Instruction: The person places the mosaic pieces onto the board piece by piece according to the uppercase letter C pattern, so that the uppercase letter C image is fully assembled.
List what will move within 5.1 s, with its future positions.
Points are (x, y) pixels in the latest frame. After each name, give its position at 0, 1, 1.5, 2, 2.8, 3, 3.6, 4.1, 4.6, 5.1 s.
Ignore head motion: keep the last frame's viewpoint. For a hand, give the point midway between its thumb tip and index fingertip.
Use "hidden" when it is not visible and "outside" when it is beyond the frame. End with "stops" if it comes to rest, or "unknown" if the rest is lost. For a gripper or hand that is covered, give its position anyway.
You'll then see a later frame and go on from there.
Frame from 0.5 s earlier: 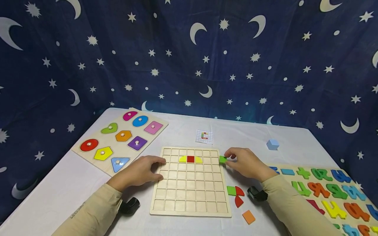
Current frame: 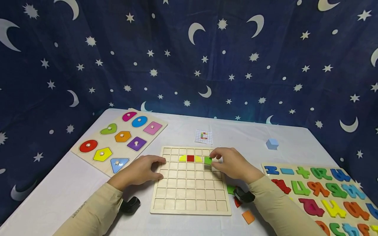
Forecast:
green square tile: (208, 161) (190, 165) (186, 165) (184, 166) stops
right hand: (212, 162) (194, 165) (189, 166) (187, 166) (185, 166) (184, 166) (184, 165) (185, 164) (196, 165) (210, 169)

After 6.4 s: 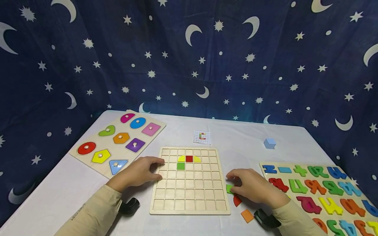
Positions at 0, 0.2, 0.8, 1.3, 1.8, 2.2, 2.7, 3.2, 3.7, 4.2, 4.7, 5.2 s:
green square tile: (230, 189) (230, 188) (228, 183) (228, 180) (229, 181) (229, 181) (228, 179) (228, 178) (227, 176) (221, 174) (209, 173) (195, 173)
right hand: (229, 186) (229, 187) (227, 183) (227, 182) (230, 182) (231, 181) (231, 181) (231, 180) (230, 178) (224, 175) (212, 173) (199, 172)

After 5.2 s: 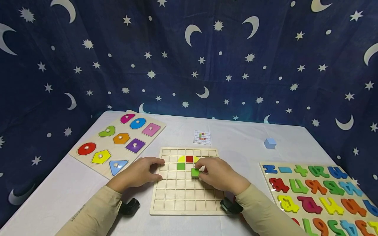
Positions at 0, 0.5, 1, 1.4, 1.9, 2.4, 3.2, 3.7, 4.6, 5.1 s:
green square tile: (196, 173) (187, 174) (183, 174) stops
right hand: (200, 173) (190, 173) (185, 175) (184, 175) (184, 174) (183, 174) (195, 175) (213, 176) (234, 184) (238, 189)

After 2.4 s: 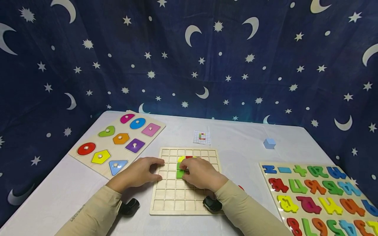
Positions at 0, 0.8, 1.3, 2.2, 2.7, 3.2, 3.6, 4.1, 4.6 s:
right hand: (183, 174) (195, 175) (213, 176) (234, 184) (238, 189) (238, 188) (237, 185) stops

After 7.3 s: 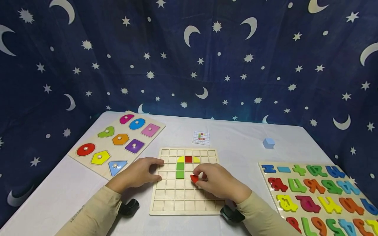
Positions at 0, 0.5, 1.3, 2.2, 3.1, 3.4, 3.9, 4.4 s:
red quarter-circle tile: (194, 178) (186, 179) (181, 182) stops
right hand: (197, 181) (188, 180) (183, 184) (182, 184) (182, 183) (184, 183) (197, 183) (213, 184)

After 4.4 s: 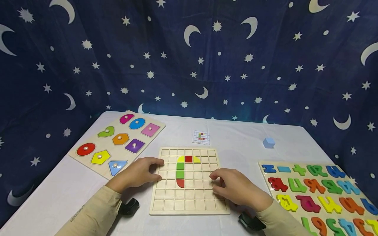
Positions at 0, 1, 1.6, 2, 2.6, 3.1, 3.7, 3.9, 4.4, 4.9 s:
red quarter-circle tile: hidden (236, 200) (236, 200) (236, 200) (236, 199) (233, 193) (230, 188) (230, 187) (230, 187) hidden
orange square tile: hidden (245, 216) (245, 216) (244, 215) (242, 208) (238, 202) (233, 196) (231, 193) (218, 187) (207, 185)
right hand: (213, 184) (235, 196) (240, 205) (244, 212) (243, 210) (239, 204) (234, 198) (232, 195) (220, 189) (210, 187)

